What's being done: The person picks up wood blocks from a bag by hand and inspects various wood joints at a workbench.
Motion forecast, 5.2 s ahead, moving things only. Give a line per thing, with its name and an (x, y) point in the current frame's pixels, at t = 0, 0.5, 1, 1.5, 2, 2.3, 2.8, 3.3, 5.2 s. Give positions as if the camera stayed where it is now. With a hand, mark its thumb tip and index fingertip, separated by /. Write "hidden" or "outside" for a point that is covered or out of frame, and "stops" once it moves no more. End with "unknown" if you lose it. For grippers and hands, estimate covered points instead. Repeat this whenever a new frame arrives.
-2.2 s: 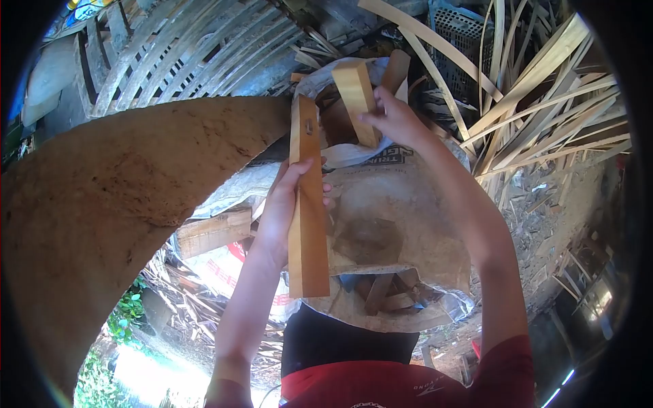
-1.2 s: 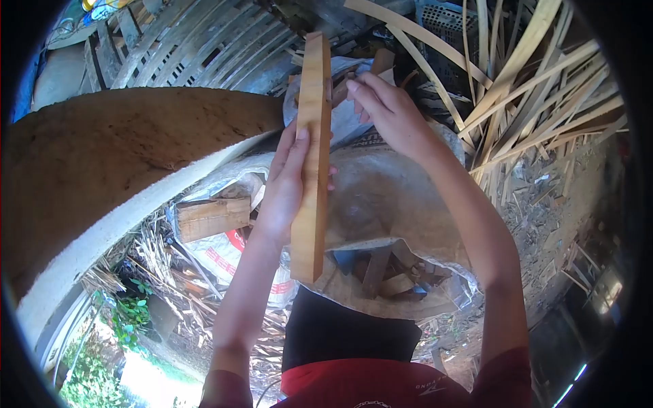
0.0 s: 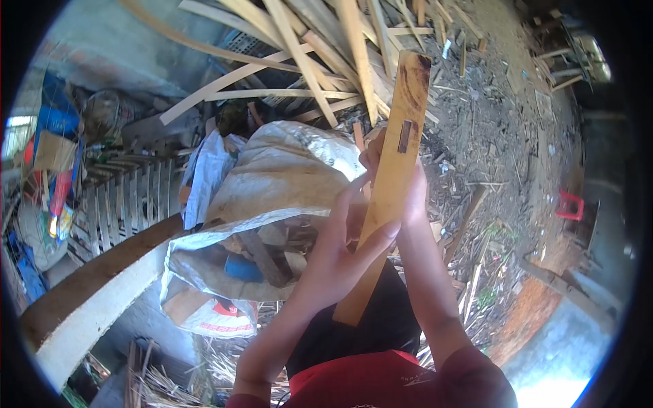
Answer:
long yellow wood piece with dark peg: (391, 184) (477, 238) (529, 255) (558, 274) (575, 211) (589, 188) (607, 196) (612, 217) (609, 228)
left hand: (393, 231)/(369, 184) (471, 228)/(479, 235) (526, 279)/(518, 265) (555, 289)/(551, 276) (576, 218)/(571, 209) (591, 192)/(586, 183) (607, 198)/(605, 194) (613, 214)/(610, 214) (625, 219)/(625, 222)
right hand: (404, 138)/(384, 130) (507, 176)/(492, 189) (548, 247)/(526, 239) (557, 285)/(548, 276) (569, 238)/(564, 236) (587, 211)/(582, 209) (600, 201)/(597, 200) (608, 222)/(607, 221) (610, 225)/(607, 227)

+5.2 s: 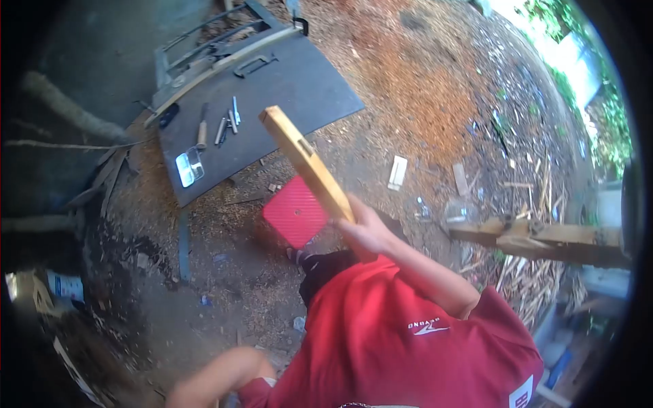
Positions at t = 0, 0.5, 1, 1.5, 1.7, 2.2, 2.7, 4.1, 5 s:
long yellow wood piece with dark peg: (307, 165) (301, 118) (298, 93) (309, 104) (323, 109) (333, 111) (349, 120) (345, 119) (359, 119)

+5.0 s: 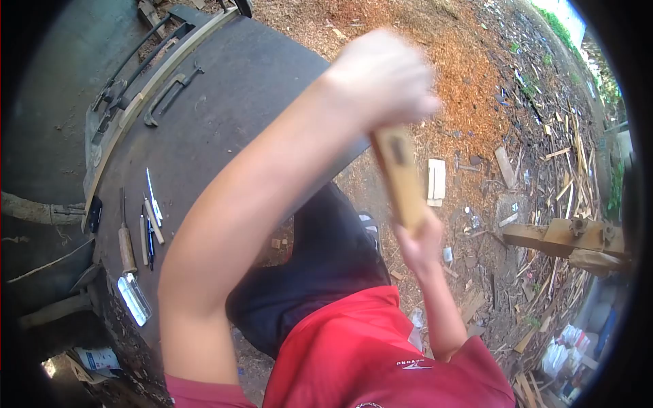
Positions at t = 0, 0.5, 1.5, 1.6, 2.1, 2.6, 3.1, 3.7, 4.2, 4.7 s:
long yellow wood piece with dark peg: (398, 163) (386, 163) (425, 177) (381, 168) (373, 170) (370, 189) (368, 180) (424, 211) (399, 198) (377, 167)
left hand: (425, 95)/(386, 95) (410, 105)/(376, 101) (456, 116)/(422, 113) (399, 112)/(372, 109) (390, 120)/(359, 120) (378, 122)/(348, 120) (373, 128)/(345, 132) (434, 126)/(422, 122) (424, 133)/(404, 131) (393, 112)/(373, 107)
right hand: (394, 220)/(402, 202) (382, 214)/(390, 198) (407, 229)/(415, 210) (382, 223)/(391, 206) (373, 220)/(384, 204) (382, 233)/(376, 220) (377, 225)/(389, 197) (406, 234)/(423, 206) (384, 230)/(401, 203) (387, 234)/(397, 209)

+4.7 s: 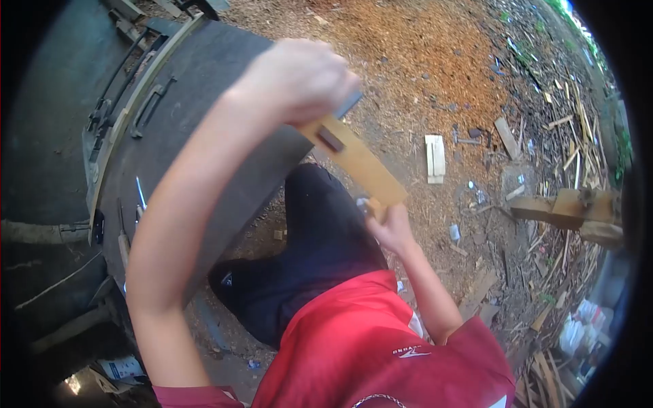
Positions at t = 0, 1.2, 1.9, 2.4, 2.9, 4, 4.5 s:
long yellow wood piece with dark peg: (342, 146) (145, 180) (139, 220) (134, 238) (159, 221) (170, 219) (299, 188)
short striped yellow wood block: hidden (321, 169) (267, 145) (239, 150) stops
left hand: (339, 85)/(318, 84) (127, 179)/(143, 155) (119, 245)/(164, 242) (127, 260)/(156, 250) (170, 252)/(153, 252) (178, 254)/(156, 244) (305, 142)/(265, 154)
right hand: (370, 215)/(377, 188) (226, 260)/(180, 185) (164, 248)/(146, 185) (141, 283)/(99, 255) outside outside (331, 157)/(339, 181)

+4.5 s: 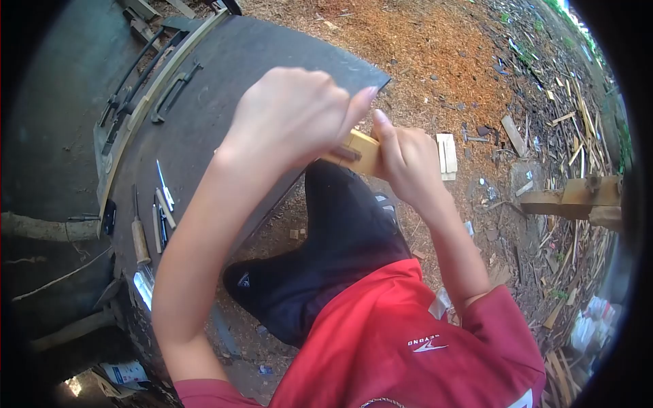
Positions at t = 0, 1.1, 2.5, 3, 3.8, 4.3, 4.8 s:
long yellow wood piece with dark peg: (347, 149) (390, 123) (341, 100) (247, 170) (192, 271) (184, 241) (181, 237)
yellow wood block with notched end: hidden hidden (395, 138) (337, 166) (250, 247) (210, 228) (219, 223)
left hand: (360, 99)/(317, 114) (396, 62)/(379, 69) (324, 33)/(317, 77) (192, 111)/(232, 144) (137, 239)/(182, 246) (166, 229)/(168, 234) (192, 246)/(172, 226)
right hand: (378, 119)/(380, 150) (414, 116)/(399, 140) (419, 104)/(390, 143) (344, 112)/(315, 153) (222, 201)/(238, 247) (203, 211)/(208, 200) (234, 229)/(214, 208)

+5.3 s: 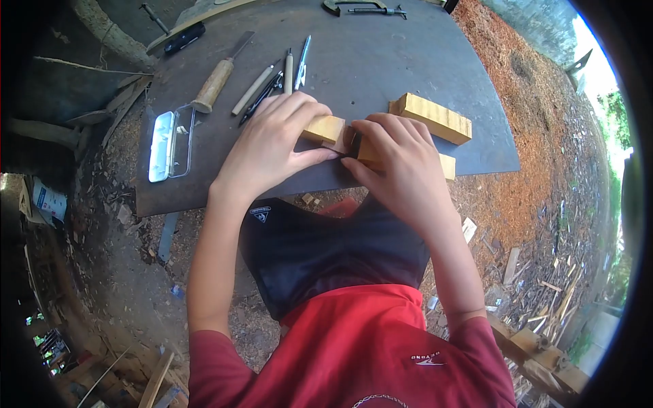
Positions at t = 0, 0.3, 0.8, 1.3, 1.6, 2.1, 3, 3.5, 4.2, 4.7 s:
long yellow wood piece with dark peg: (321, 131) (320, 129) (308, 123) (313, 126) (324, 138) (328, 145) stops
yellow wood block with notched end: (393, 158) (388, 157) (395, 124) (407, 166) (405, 164) (411, 174) (408, 157) (388, 139) (367, 128) (358, 129)
left hand: (328, 152)/(327, 113) (331, 147)/(325, 112) (318, 148)/(309, 104) (316, 144)/(305, 111) (321, 152)/(312, 119) (327, 161)/(319, 128) (327, 165)/(323, 130) (375, 108)/(353, 90) (354, 82)/(361, 75) (338, 82)/(353, 78)
right hand: (355, 161)/(366, 127) (353, 160)/(359, 122) (421, 145)/(442, 89) (424, 196)/(431, 159) (423, 186)/(424, 186) (433, 219)/(409, 190) (449, 189)/(399, 171) (410, 170)/(366, 158) (393, 181)/(348, 140) (402, 144)/(351, 139)

